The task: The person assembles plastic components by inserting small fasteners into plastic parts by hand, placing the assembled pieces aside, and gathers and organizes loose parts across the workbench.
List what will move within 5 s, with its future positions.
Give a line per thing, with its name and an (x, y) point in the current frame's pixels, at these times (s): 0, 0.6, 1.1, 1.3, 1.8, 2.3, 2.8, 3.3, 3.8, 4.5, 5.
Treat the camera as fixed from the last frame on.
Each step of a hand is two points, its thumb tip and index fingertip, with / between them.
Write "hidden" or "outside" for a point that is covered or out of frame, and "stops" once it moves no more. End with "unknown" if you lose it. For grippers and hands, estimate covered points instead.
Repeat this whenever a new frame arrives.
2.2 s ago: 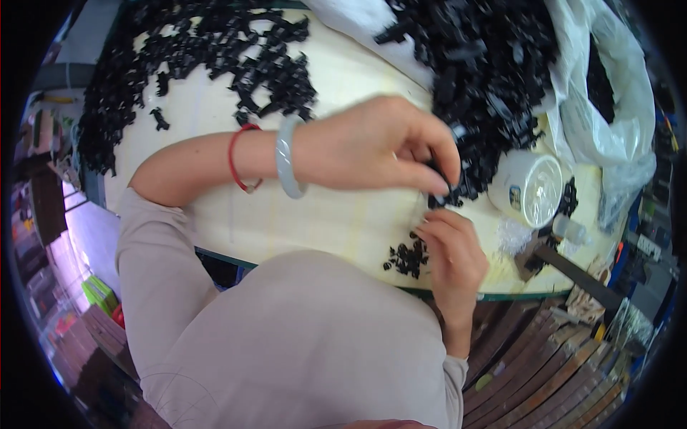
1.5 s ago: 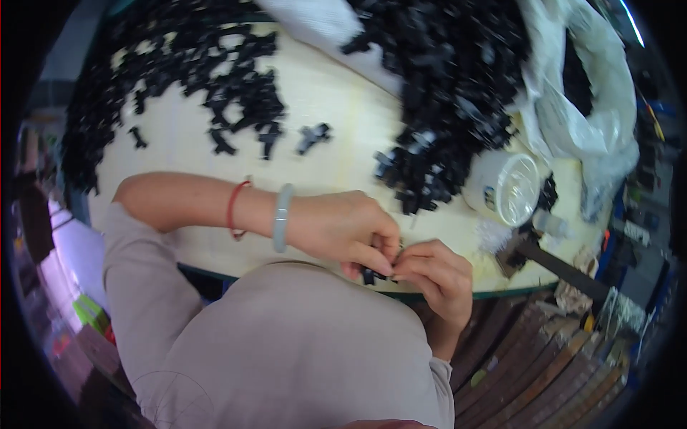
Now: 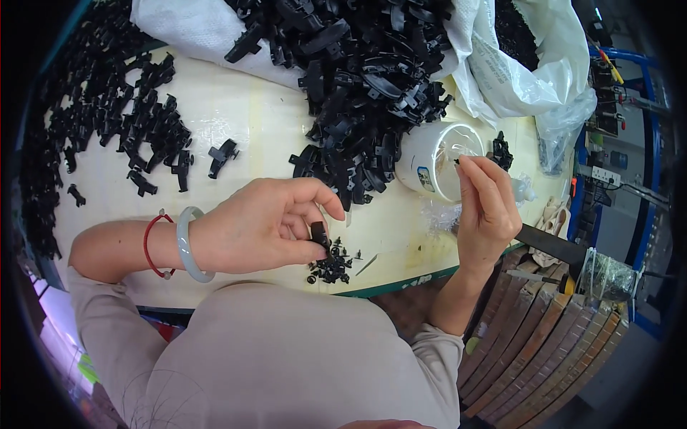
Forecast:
black plastic clip: (319, 235) (343, 223) (342, 223) (341, 224) (340, 224) (339, 226) (336, 221) (250, 187) (230, 171) (199, 146) (199, 146)
small black fastener: (457, 162) (415, 216) (366, 215) (361, 213) (357, 214) (354, 214) (347, 208) (260, 179) hidden hidden hidden
black plastic clip: hidden hidden hidden hidden hidden hidden (306, 165) (306, 165) (306, 165) (309, 165) (322, 179)
small black fastener: hidden hidden hidden hidden hidden hidden hidden (336, 245) (386, 243) (411, 228) (456, 226)
left hand: (315, 252)/(331, 229) (338, 223)/(354, 203) (332, 221)/(347, 206) (333, 222)/(347, 209) (336, 221)/(349, 210) (334, 224)/(344, 212) (330, 222)/(337, 209) (240, 190)/(247, 173) (283, 174)/(290, 146) (296, 175)/(305, 146) (302, 181)/(315, 163)
right hand: (463, 172)/(467, 160) (407, 224)/(421, 212) (367, 221)/(376, 210) (361, 222)/(371, 209) unknown

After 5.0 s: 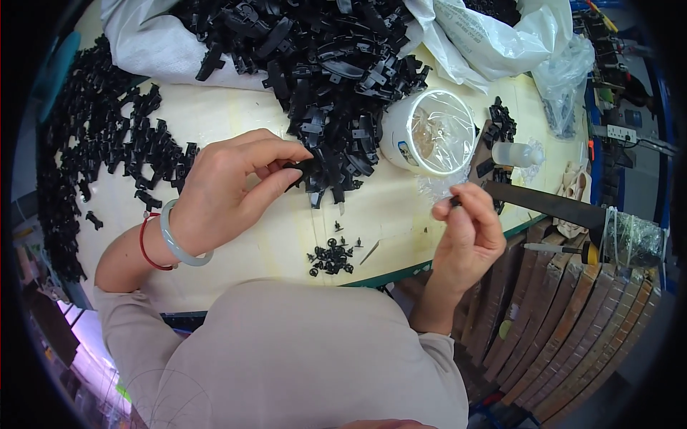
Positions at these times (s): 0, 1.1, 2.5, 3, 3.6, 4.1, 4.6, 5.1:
black plastic clip: (301, 171) (319, 188) (329, 187) (328, 183) (265, 177) (226, 174) (181, 171) hidden
small black fastener: (454, 201) (443, 133) (342, 175) (341, 172) hidden hidden hidden hidden
left hand: (286, 176)/(297, 157) (309, 196)/(322, 177) (316, 194)/(327, 171) (316, 186)/(324, 169) (265, 176)/(263, 167) (251, 151)/(249, 152) (193, 176)/(170, 145) (117, 157)/(71, 138)
right hand: (453, 209)/(462, 194) (454, 147)/(452, 131) (353, 187)/(344, 168) (345, 186)/(343, 166) (358, 228)/(355, 223) (359, 217)/(359, 206) (384, 240)/(384, 223) (154, 142)/(145, 64)

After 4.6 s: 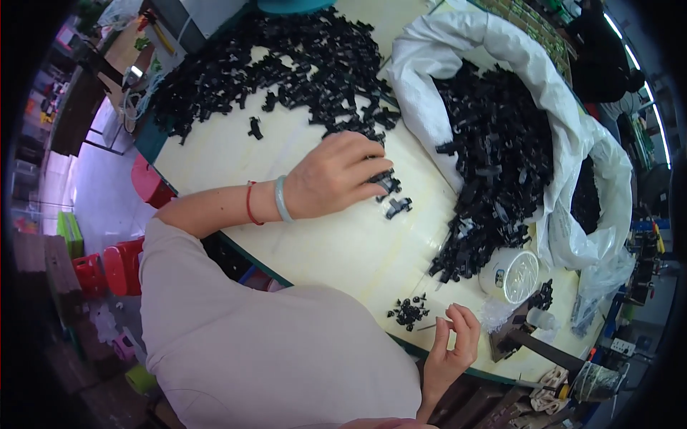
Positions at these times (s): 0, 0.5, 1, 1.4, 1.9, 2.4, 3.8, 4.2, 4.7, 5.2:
large bunch of black plastic clips: (341, 73) (341, 73) (328, 82) (325, 85) (319, 81) (309, 70) (265, 32) hidden hidden hidden
bunch of black plastic clips: (354, 116) (354, 116) (354, 116) (354, 116) (354, 116) (354, 116) (354, 116) (354, 116) (323, 113) (321, 86)
left hand: (374, 191)/(390, 163) (310, 116)/(287, 59) (295, 129)/(286, 58) (302, 126)/(291, 59) (304, 120)/(297, 55) (303, 115)/(295, 48) (249, 55)/(251, 7) (288, 191)/(274, 107) (315, 143)/(299, 74) (313, 115)/(317, 57)
right hand: (441, 323)/(451, 311) (354, 141)/(389, 90) (362, 117)/(383, 49) (356, 121)/(379, 56) (341, 116)/(350, 54) (316, 101)/(329, 48) (276, 43)/(289, 6) (388, 213)/(409, 121) (349, 164)/(370, 89) (336, 125)/(346, 70)

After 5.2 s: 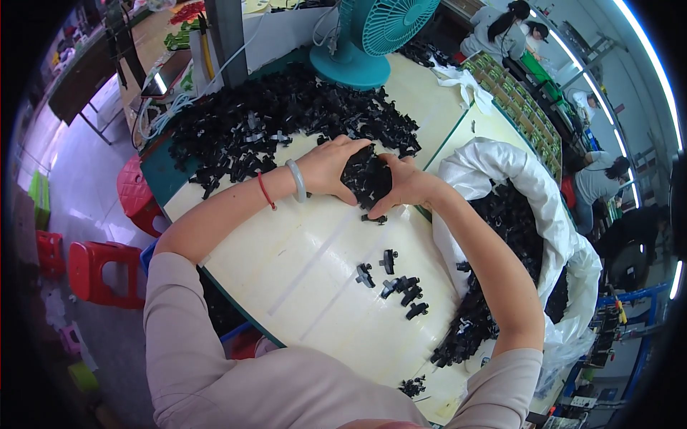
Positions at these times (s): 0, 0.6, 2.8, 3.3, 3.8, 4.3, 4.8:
left hand: (350, 202)/(365, 141) (366, 191)/(385, 144) unknown
right hand: (374, 220)/(385, 159) (369, 194)/(373, 147) (339, 337)/(352, 290) (379, 417)/(396, 392) (418, 398)/(427, 395) (417, 383)/(423, 382) (432, 386)/(439, 384)

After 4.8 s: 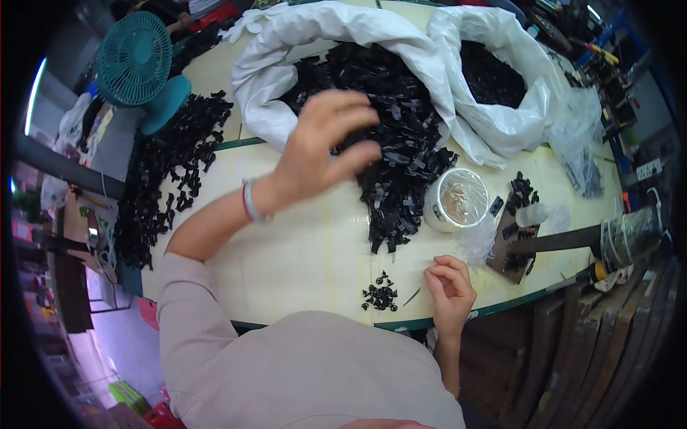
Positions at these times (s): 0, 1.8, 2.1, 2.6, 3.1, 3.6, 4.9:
small black fastener: hidden (438, 270) (435, 263) (426, 253) (426, 244) (425, 246) (444, 266)
heap of black plastic parts: (392, 123) (363, 146) (377, 140) (384, 151) (384, 151) (384, 151) (379, 162)
left hand: (367, 161)/(363, 124) (318, 162)/(340, 116) (307, 165)/(335, 103) (328, 188)/(346, 134) (339, 171)/(352, 125) (346, 166)/(354, 126) (345, 204)/(361, 144)
right hand: (428, 275)/(431, 269) (439, 275)/(442, 267) (438, 269)/(440, 261) (427, 260)/(428, 251) (431, 248)/(429, 239) (428, 251)/(427, 241) (445, 272)/(448, 262)

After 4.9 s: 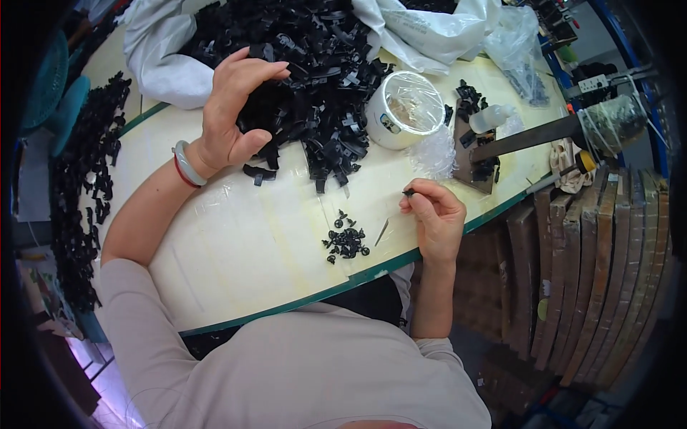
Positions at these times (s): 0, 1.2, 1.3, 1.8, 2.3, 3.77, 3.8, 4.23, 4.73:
small black fastener: (409, 193) (416, 108) (418, 107) (378, 174) (356, 186) (329, 190) (329, 190) (313, 187) (173, 211)
heap of black plastic parts: (306, 80) (289, 85) stops
black plastic clip: (259, 173) (259, 173) (259, 173) (264, 192) (312, 202) (322, 200) (322, 200) (308, 199) (168, 218)
left hand: (273, 139)/(280, 65) (234, 178)/(239, 163) (236, 168)/(240, 152) (257, 202)/(257, 180) (309, 214)/(327, 201) (309, 201)/(325, 202) (310, 202)/(325, 203) (293, 203)/(303, 200) (161, 210)/(158, 209)
right hand: (412, 199)/(411, 187) (426, 115)/(422, 103) (429, 114)/(425, 102) (385, 182)/(379, 165) (360, 196)/(357, 179) (333, 200)/(333, 184) (332, 200)/(333, 184) (342, 200)/(346, 173) (359, 216)/(353, 208)

